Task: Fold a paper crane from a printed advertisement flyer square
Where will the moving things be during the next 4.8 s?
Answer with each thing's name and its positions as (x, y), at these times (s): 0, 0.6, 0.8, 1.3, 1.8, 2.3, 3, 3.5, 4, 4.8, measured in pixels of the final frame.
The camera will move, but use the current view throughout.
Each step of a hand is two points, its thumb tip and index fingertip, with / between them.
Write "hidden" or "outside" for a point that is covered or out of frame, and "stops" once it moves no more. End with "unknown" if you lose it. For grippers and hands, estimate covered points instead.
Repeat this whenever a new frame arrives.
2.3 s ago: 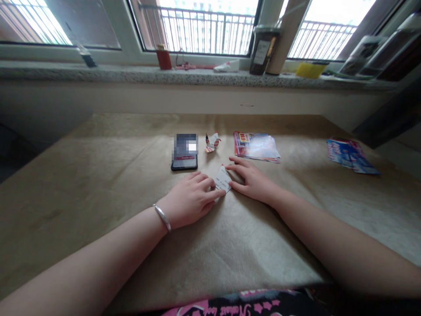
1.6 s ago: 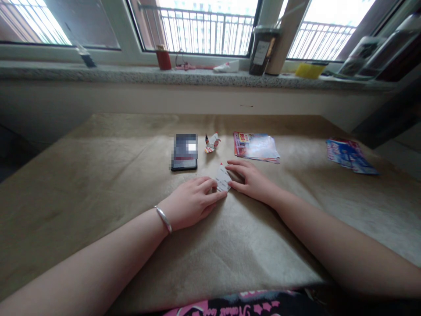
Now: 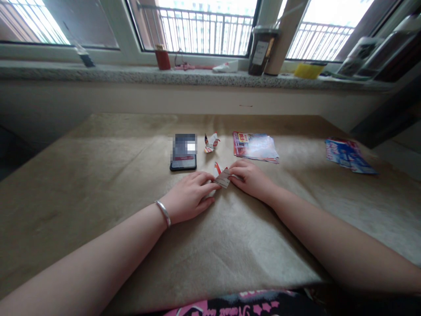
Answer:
partly folded flyer paper: (222, 177) (220, 178) (221, 178) (222, 183) (221, 184) (221, 184) (223, 183) (222, 186) (219, 189) (219, 185)
left hand: (214, 199)/(221, 190) (209, 192)/(217, 179) (211, 194)/(219, 182) (217, 197)/(222, 183) (217, 197)/(219, 183) (213, 194)/(215, 184) (216, 202)/(221, 193) (211, 193)/(218, 181) (210, 190)/(209, 185) (206, 186)/(209, 179)
right hand: (230, 177)/(226, 179) (228, 180)/(222, 181) (229, 179)/(219, 182) (230, 182)/(221, 185) (232, 182)/(226, 184) (234, 182)/(229, 185) (230, 181)/(226, 178) (229, 189)/(221, 178) (228, 190)/(220, 178) (231, 186)/(224, 179)

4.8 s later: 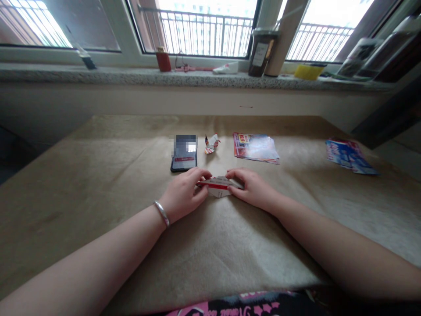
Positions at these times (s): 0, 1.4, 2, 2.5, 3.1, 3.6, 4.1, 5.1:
left hand: (206, 187)/(210, 180) (204, 193)/(216, 191) (214, 198)/(222, 197) (210, 192)/(218, 190) (212, 196)/(222, 192) (209, 194)/(220, 191) (211, 191)/(217, 184) (209, 189)/(221, 189)
right hand: (231, 187)/(225, 180) (232, 193)/(225, 192) (232, 187)/(226, 186) (229, 185)/(228, 186) (228, 185)/(226, 172) (229, 183)/(229, 182) (228, 184)/(227, 183) (227, 188)/(220, 191)

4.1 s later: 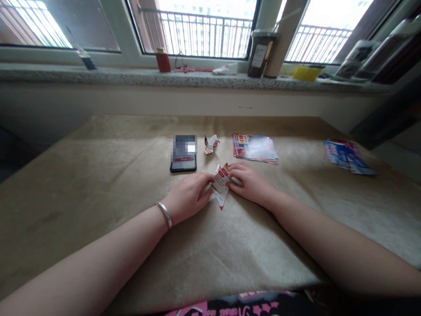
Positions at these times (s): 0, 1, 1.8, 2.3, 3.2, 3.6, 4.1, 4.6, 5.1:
left hand: (210, 191)/(216, 184) (208, 189)/(220, 189) (210, 192)/(216, 192) (203, 192)/(213, 194) (208, 197)/(224, 195) (209, 197)/(224, 194) (211, 195)/(215, 193) (210, 195)/(213, 192) (213, 197)/(218, 192)
right hand: (227, 184)/(226, 184) (226, 189)/(220, 191) (227, 191)/(219, 191) (232, 189)/(227, 192) (227, 190)/(218, 178) (227, 190)/(222, 192) (228, 190)/(227, 192) (228, 192)/(228, 191) (224, 193)/(223, 192)

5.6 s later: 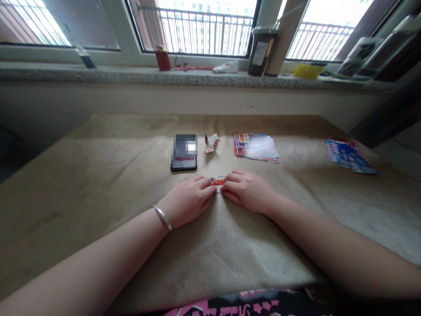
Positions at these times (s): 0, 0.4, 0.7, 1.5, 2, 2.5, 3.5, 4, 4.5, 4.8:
right hand: (222, 193)/(225, 192) (223, 191)/(224, 191) (224, 188)/(225, 190) (225, 185)/(227, 185) (225, 185)/(228, 185) (225, 185)/(228, 185) (229, 188)/(228, 191) (229, 190)/(225, 192) (231, 190)/(230, 192) (233, 191)/(229, 193)

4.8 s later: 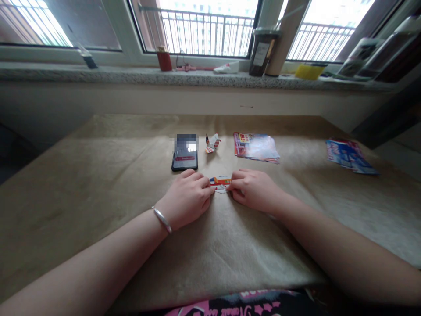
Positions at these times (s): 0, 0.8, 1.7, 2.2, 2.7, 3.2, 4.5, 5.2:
left hand: (213, 194)/(213, 194) (211, 194)/(215, 192) (213, 194)/(214, 195) (211, 193)/(212, 194) (213, 198)/(221, 189) (212, 192)/(216, 186) (219, 196)/(218, 193) (213, 193)/(212, 193)
right hand: (234, 191)/(230, 192) (236, 191)/(230, 193) (237, 190)/(231, 193) (238, 191)/(233, 194) (236, 187)/(231, 190) (234, 187)/(226, 190) (224, 195)/(225, 192) (222, 198)/(221, 194)

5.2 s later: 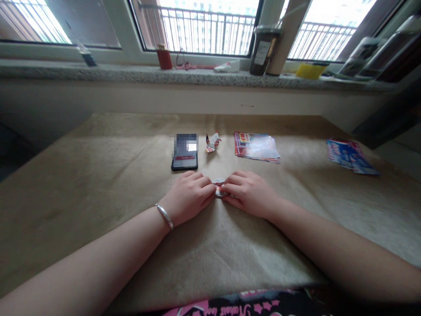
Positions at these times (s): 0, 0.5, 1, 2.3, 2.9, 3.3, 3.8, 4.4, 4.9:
left hand: (214, 193)/(212, 193) (214, 193)/(215, 193) (215, 197)/(216, 197) (216, 197)/(219, 194) (216, 197)/(220, 194) (215, 196)/(220, 195) (215, 199)/(220, 195) (211, 200)/(219, 196) (211, 203)/(215, 200)
right hand: (223, 198)/(222, 194) (224, 197)/(223, 194) (223, 194)/(224, 194) (226, 188)/(230, 190) (225, 188)/(229, 189) (226, 189)/(226, 188) (227, 194)/(227, 196) (231, 193)/(232, 197) (234, 196)/(231, 199)

